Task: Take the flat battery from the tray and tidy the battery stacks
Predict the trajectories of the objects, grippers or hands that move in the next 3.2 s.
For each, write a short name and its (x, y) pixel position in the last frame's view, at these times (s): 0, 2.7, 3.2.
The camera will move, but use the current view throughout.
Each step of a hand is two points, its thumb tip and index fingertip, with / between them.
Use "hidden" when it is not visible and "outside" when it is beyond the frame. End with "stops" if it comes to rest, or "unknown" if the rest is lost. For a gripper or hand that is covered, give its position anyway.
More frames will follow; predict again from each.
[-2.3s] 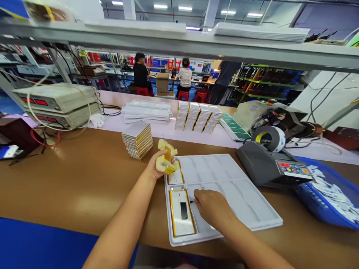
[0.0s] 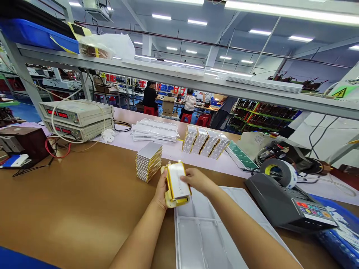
yellow plastic battery jig: (172, 193) hidden (229, 190)

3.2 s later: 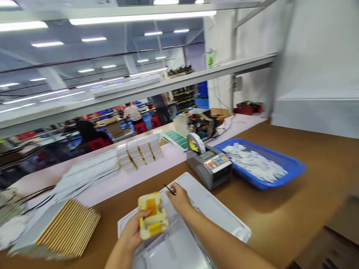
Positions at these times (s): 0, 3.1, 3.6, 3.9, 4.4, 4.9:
yellow plastic battery jig: (153, 215) outside stops
stack of flat silver batteries: (61, 230) (116, 173) stops
white plastic compartment tray: (182, 228) (182, 228) (182, 228) (182, 228) (192, 229) (187, 227)
thin black pick tool: (169, 189) hidden hidden hidden (172, 216) (173, 218)
left hand: (152, 210)/(156, 207) (124, 186)/(118, 183) (124, 184)/(117, 180) (121, 188)/(112, 187) (123, 259)/(120, 239) outside

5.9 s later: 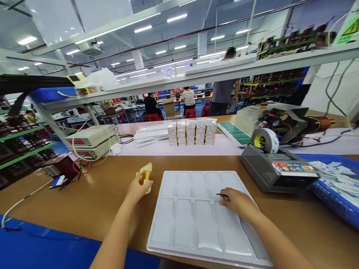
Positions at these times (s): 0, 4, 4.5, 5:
yellow plastic battery jig: (146, 177) hidden hidden (151, 183)
white plastic compartment tray: (205, 211) (174, 52) (153, 42) (153, 42)
thin black pick tool: (223, 196) hidden hidden (147, 157)
right hand: (223, 201)/(220, 198) (199, 65)/(203, 68) (182, 61)/(186, 71) (144, 161)/(144, 162)

